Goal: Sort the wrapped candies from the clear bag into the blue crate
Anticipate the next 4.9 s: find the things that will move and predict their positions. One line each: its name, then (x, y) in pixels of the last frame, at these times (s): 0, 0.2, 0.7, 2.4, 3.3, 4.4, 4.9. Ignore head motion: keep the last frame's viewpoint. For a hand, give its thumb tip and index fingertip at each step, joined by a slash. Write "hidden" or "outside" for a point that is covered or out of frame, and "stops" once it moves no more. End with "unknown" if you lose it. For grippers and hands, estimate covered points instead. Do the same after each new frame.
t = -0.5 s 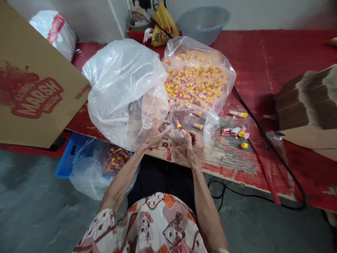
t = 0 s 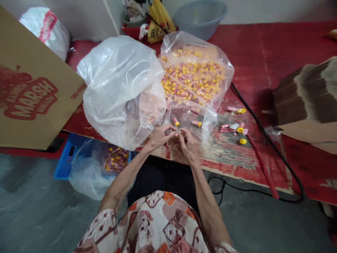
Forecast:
pink candy tube with yellow cap: (177, 131) (178, 132) (178, 133) (167, 142) hidden (182, 147) (184, 142)
pink candy tube with yellow cap: hidden hidden hidden (176, 131) hidden (189, 138) (186, 131)
left hand: (176, 131)/(175, 131) (180, 134)/(179, 135) (177, 129)/(177, 127) (177, 124)/(176, 124) (182, 127)/(181, 129) (190, 127)/(185, 133) (181, 120)/(182, 126)
right hand: (179, 134)/(177, 131) (193, 133)/(188, 130) (193, 133)/(189, 131) (193, 134)/(188, 131) (192, 133)/(187, 131) (191, 118)/(187, 118) (201, 117)/(188, 118)

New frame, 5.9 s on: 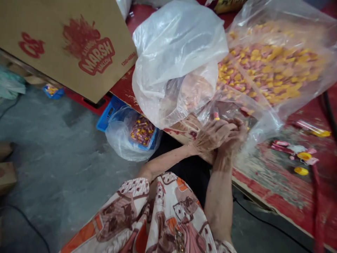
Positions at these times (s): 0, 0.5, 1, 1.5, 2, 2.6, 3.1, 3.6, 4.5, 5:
pink candy tube with yellow cap: hidden hidden hidden hidden hidden hidden (213, 133) (221, 128) hidden hidden
left hand: (216, 122)/(221, 128) (219, 131)/(224, 122) (222, 132)/(219, 132) (218, 131)/(218, 130) (220, 129)/(220, 127) (225, 131)/(228, 127) (224, 123)/(219, 120) (227, 128)/(220, 125) unknown

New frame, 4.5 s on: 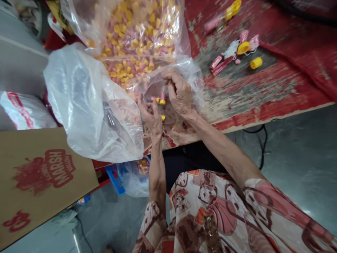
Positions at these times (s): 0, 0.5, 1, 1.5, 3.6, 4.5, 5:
right hand: (170, 82)/(161, 79) (170, 87)/(160, 86) (155, 99)/(152, 94) (152, 99)/(147, 91) (181, 65)/(171, 71) (179, 69)/(169, 80) (178, 65)/(167, 77)

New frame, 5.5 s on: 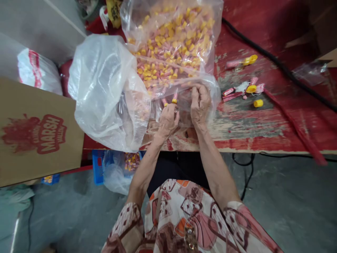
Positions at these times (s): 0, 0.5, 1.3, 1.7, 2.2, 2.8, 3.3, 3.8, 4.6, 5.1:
pink candy tube with yellow cap: hidden hidden (183, 94) (168, 110) (166, 111) (166, 106) (159, 111) (162, 116) hidden hidden
left hand: (176, 108)/(176, 108) (173, 113)/(172, 116) (170, 114)/(172, 112) (163, 115)/(167, 111) (122, 101)/(123, 100) (128, 111)/(124, 107) (151, 117)/(151, 112) (159, 113)/(159, 115) (176, 111)/(172, 114) (178, 113)/(173, 114)
right hand: (193, 89)/(185, 88) (191, 96)/(184, 91) (183, 95)/(182, 94) (170, 110)/(170, 112) (169, 112)/(167, 113) (170, 109)/(166, 110) (162, 111)/(163, 112) (170, 113)/(164, 108) (186, 99)/(180, 97) (186, 99)/(180, 97)

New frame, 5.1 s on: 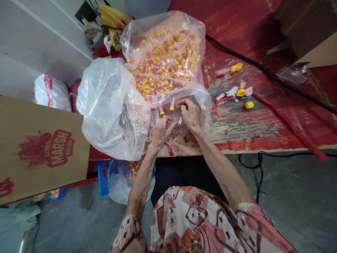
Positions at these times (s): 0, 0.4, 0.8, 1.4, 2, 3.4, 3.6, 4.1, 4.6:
pink candy tube with yellow cap: hidden hidden (171, 120) (167, 120) (160, 119) stops
left hand: (175, 120)/(171, 121) (176, 117)/(172, 119) (167, 114)/(165, 117) (163, 119)/(163, 119) (161, 122)/(159, 118) (161, 117)/(158, 116) (162, 116)/(159, 116) (161, 118)/(159, 116) (162, 119)/(159, 116)
right hand: (182, 106)/(176, 105) (182, 105)/(176, 104) (182, 106)/(177, 104) (181, 104)/(176, 104) (176, 113)/(171, 115) (208, 146)/(211, 151) (228, 164)/(231, 169) (277, 157)/(272, 160) (244, 82)/(240, 86)

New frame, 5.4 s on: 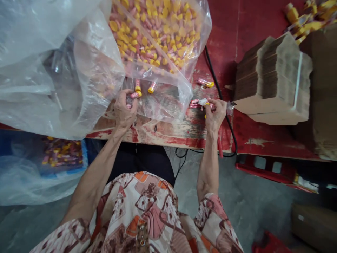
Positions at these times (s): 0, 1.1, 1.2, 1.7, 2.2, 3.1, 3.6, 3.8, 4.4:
pink candy tube with yellow cap: (135, 95) (134, 95) (135, 95) (140, 98) (135, 98) (144, 106) (151, 109) (139, 106) hidden
left hand: (134, 100)/(132, 92) (131, 91)/(128, 93) (130, 92)/(127, 92) (142, 93)/(138, 93) (127, 89)/(126, 94) (145, 107)/(145, 106) (149, 109)/(149, 109) (135, 104)/(134, 106) (133, 107)/(134, 107)
right hand: (207, 105)/(206, 100) (154, 87)/(153, 100) (158, 89)/(154, 95) (158, 92)/(152, 87) (150, 80)/(147, 81) (161, 94)/(157, 89) (161, 94)/(157, 92) (160, 92)/(155, 89) (158, 91)/(153, 88)

